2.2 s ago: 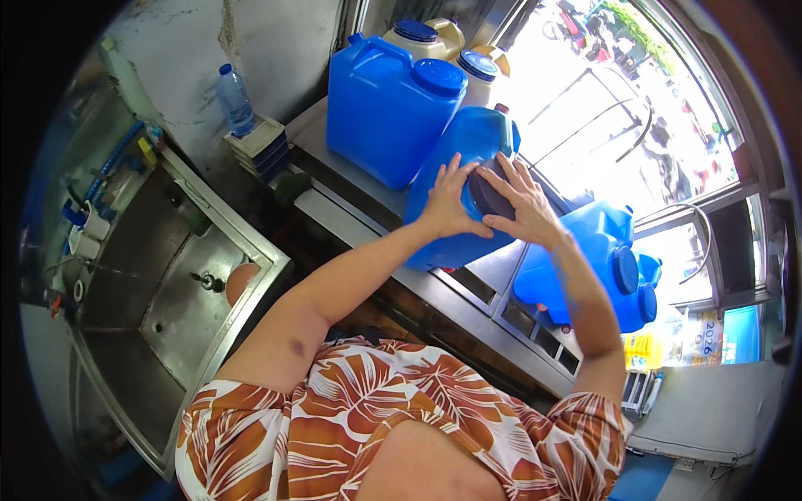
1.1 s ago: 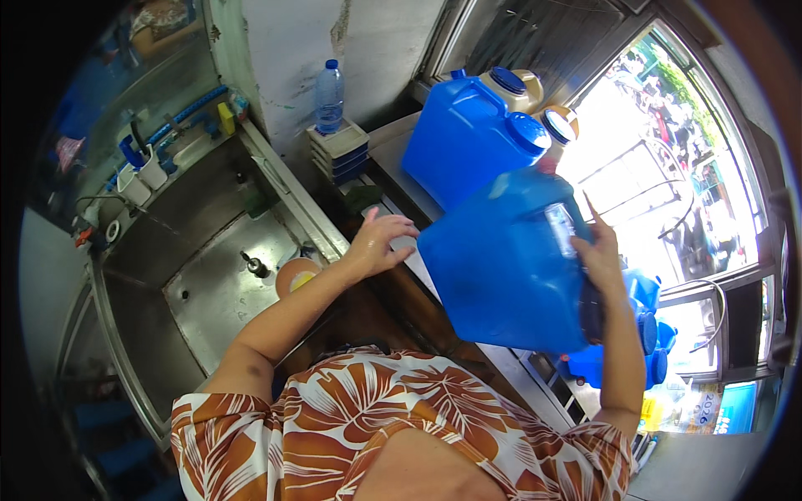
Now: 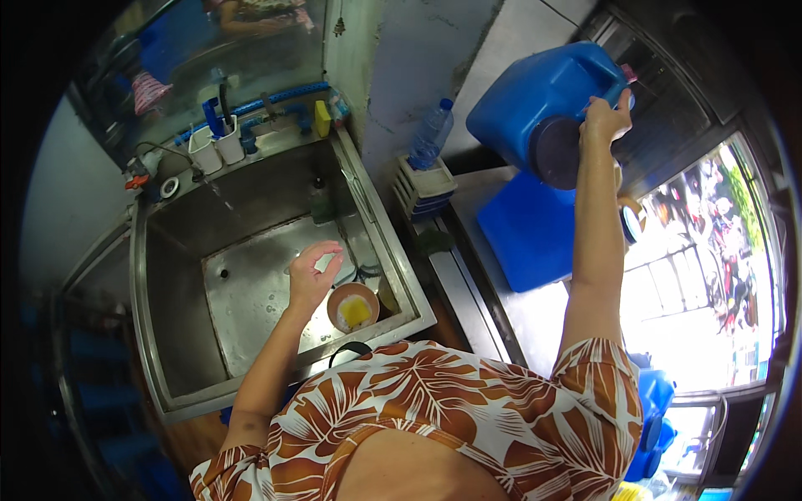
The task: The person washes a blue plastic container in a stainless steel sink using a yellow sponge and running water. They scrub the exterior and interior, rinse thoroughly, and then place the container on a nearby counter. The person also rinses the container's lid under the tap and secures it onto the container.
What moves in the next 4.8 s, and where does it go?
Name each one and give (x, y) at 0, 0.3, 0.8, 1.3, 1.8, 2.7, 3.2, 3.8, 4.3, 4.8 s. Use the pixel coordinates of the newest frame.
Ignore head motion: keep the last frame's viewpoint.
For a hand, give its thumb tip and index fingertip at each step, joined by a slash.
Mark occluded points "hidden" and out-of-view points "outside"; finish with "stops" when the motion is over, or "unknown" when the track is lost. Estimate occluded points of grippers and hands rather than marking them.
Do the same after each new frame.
blue jerrycan with dark cap: (545, 110) (516, 113) (475, 138) (466, 142) (468, 135) (490, 143) stops
bright blue jerrycan with blue cap: hidden hidden hidden hidden hidden (251, 418) (251, 418) (248, 428) (133, 467) (76, 419)
left hand: (339, 258)/(339, 249) (337, 253)/(336, 244) (314, 260)/(310, 253) (318, 251)/(310, 244) (257, 220)/(257, 219) (194, 447)/(189, 451) (254, 422)/(259, 425) (230, 420)/(232, 426) (133, 498)/outside unknown
right hand: (595, 103)/(621, 93) (559, 87)/(579, 75) (488, 92)/(484, 74) (466, 82)/(461, 64) (476, 111)/(485, 81) (323, 314)/(306, 311) (190, 402)/(172, 376) (155, 421)/(145, 401) (146, 399)/(121, 369) (153, 170)/(173, 176)

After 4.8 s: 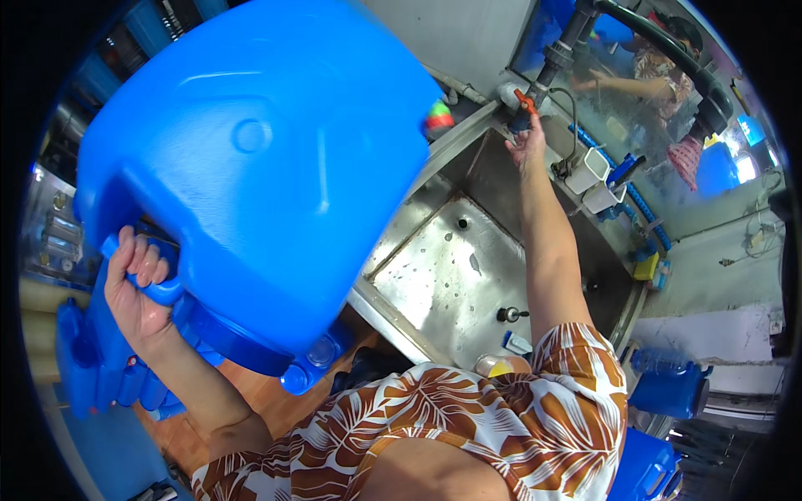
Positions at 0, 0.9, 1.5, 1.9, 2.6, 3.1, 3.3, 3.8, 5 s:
bright blue jerrycan with blue cap: (257, 182) (476, 246) (501, 269) (497, 258) (511, 251) (523, 254) (518, 258) (493, 256) (508, 262)
left hand: (126, 242)/(127, 233) (494, 252)/(506, 239) (519, 181)/(535, 174) (515, 122)/(523, 107) (501, 258)/(501, 233) (542, 250)/(535, 238) (540, 250)/(531, 231) (525, 204)/(517, 208) (468, 261)/(478, 235)
right hand: (533, 112)/(527, 128) (574, 225)/(561, 216) (520, 230)/(544, 204) (526, 224)/(555, 213) (572, 198)/(565, 197) (552, 202)/(543, 203) (543, 203)/(537, 203) (533, 219)/(559, 216) (538, 276)/(536, 267)

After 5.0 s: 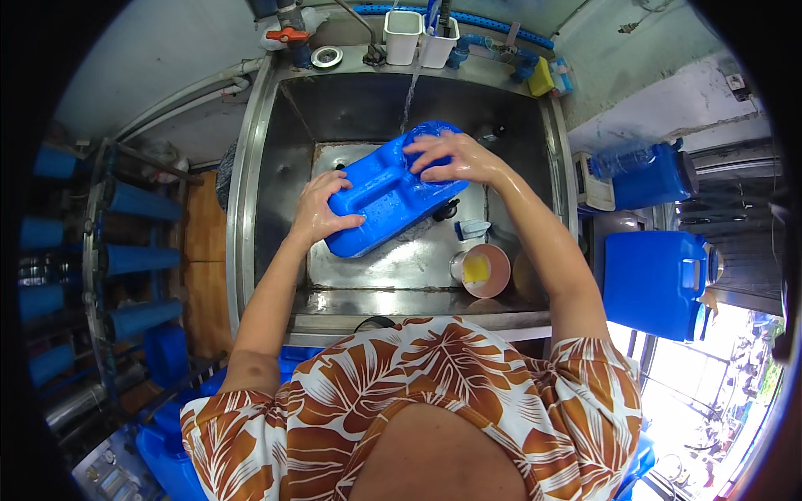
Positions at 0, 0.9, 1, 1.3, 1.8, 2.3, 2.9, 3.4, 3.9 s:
bright blue jerrycan with blue cap: (393, 190) (404, 170) (403, 171) (394, 190) (392, 189) (403, 179) (400, 186) (404, 186) (380, 211)
yellow sponge: (476, 269) (477, 282) (475, 276) (432, 114) (384, 139) (338, 238) (377, 169) (403, 215) (449, 132)
left hand: (358, 219)/(348, 187) (383, 209)/(362, 181) (381, 208)/(361, 179) (365, 213)/(349, 181) (352, 180)/(346, 166) (333, 169)/(339, 169) (385, 198)/(344, 152) (390, 190)/(380, 153) (354, 200)/(359, 189)
right hand: (434, 179)/(426, 170) (474, 290)/(463, 285) (474, 283)/(457, 275) (432, 129)/(426, 111) (387, 144)/(373, 135) (355, 241)/(344, 236) (394, 250)/(379, 186) (408, 224)/(393, 213) (460, 136)/(450, 121)

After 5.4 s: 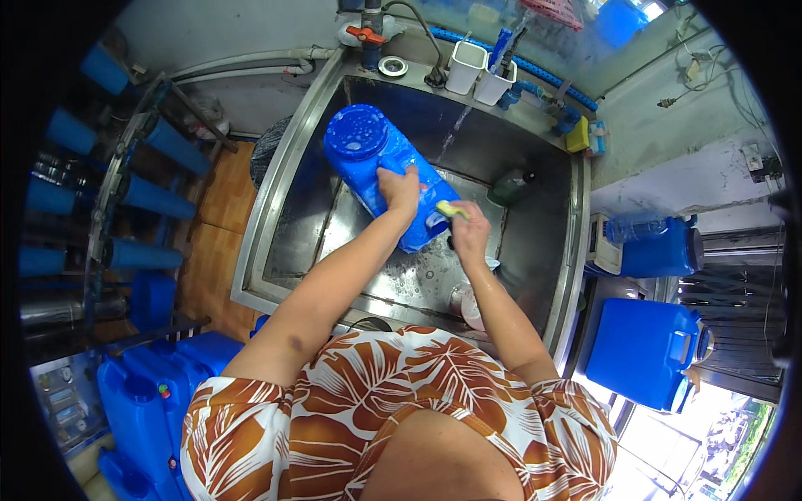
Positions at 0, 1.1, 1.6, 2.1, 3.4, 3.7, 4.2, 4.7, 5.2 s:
bright blue jerrycan with blue cap: (390, 175) (389, 216) (392, 211) (399, 206) (393, 225) (401, 199) (406, 197) (387, 196) (379, 225)
yellow sponge: (450, 209) (367, 149) (354, 236) (413, 186) hidden (439, 173) (435, 185) (413, 132) (405, 229)
left hand: (411, 166)/(398, 167) (329, 220)/(327, 216) (326, 207)/(318, 197) (349, 198)/(346, 198) (327, 256)/(322, 254) (392, 210)/(389, 211) (396, 187)/(410, 180) (388, 174)/(382, 171) (331, 216)/(325, 203)
right hand: (455, 216)/(448, 206) (358, 168)/(358, 156) (346, 263)/(339, 249) (390, 200)/(402, 176) (481, 202)/(478, 196) (430, 185)/(449, 167) (441, 166)/(427, 175) (416, 145)/(413, 129) (401, 248)/(400, 233)

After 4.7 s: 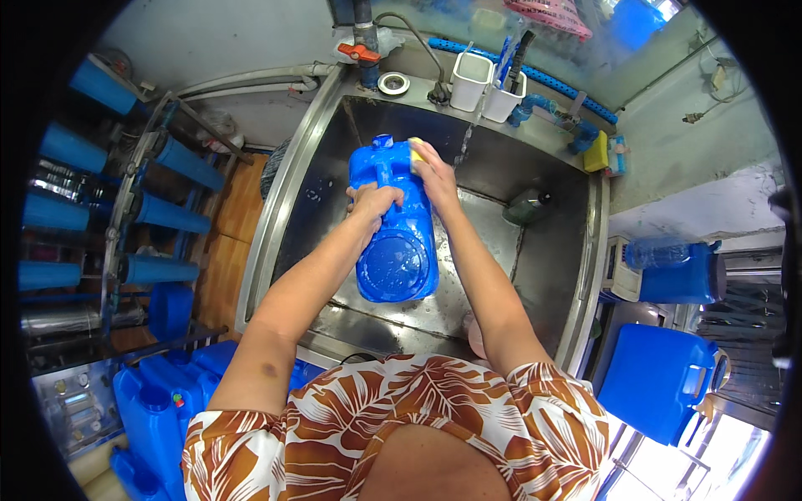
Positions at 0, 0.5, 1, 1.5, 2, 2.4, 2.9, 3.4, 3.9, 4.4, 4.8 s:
bright blue jerrycan with blue cap: (392, 222) (384, 251) (389, 251) (424, 234) (412, 231) (397, 230) (381, 239) (387, 239) (397, 248) stops
yellow sponge: (417, 154) (413, 254) (416, 229) (367, 195) (388, 189) (496, 179) (412, 205) (439, 196) (457, 203) (458, 209) (466, 214)
left hand: (393, 199)/(387, 195) (336, 242)/(330, 228) (346, 229)/(347, 221) (362, 260)/(361, 235) (352, 252)/(352, 243) (338, 252)/(338, 246) (344, 243)/(338, 238) (346, 260)/(347, 251) (362, 288)/(363, 291) (381, 278)/(371, 241) (381, 273)/(366, 239)
right hand: (420, 168)/(417, 150) (408, 273)/(408, 257) (407, 249)/(409, 230) (376, 211)/(366, 202) (390, 217)/(382, 204) (479, 179)/(481, 171) (410, 218)/(404, 205) (423, 205)/(419, 195) (441, 216)/(437, 206) (448, 221)/(448, 204) (464, 199)/(463, 208)

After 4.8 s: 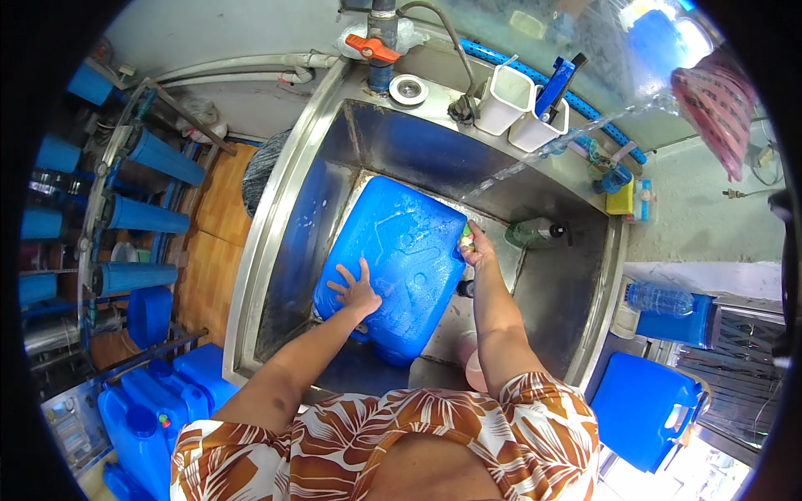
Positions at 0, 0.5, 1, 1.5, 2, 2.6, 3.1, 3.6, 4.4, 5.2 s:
bright blue jerrycan with blue cap: (393, 267) (392, 288) (415, 326) (416, 331) (421, 321) (420, 323) (398, 293) (398, 295) (397, 294) (390, 281)
yellow sponge: (467, 234) (478, 276) (408, 280) (441, 295) (319, 307) (408, 283) (487, 261) (498, 277) (484, 253) (433, 353)
left hand: (375, 297)/(359, 259) (385, 299)/(374, 231) (408, 336)/(370, 266) (410, 335)/(383, 275) (427, 334)/(438, 310) (443, 344)/(466, 300) (452, 238)/(438, 231) (450, 245)/(440, 234) (451, 249)/(445, 239) (441, 229)/(432, 228)
right hand: (467, 218)/(465, 228) (457, 288)/(466, 265) (396, 303)/(400, 276) (433, 312)/(427, 292) (333, 313)/(321, 308) (512, 273)/(500, 276) (489, 285)/(496, 268) (502, 295)/(496, 280) (479, 270)/(485, 263) (439, 327)/(438, 332)

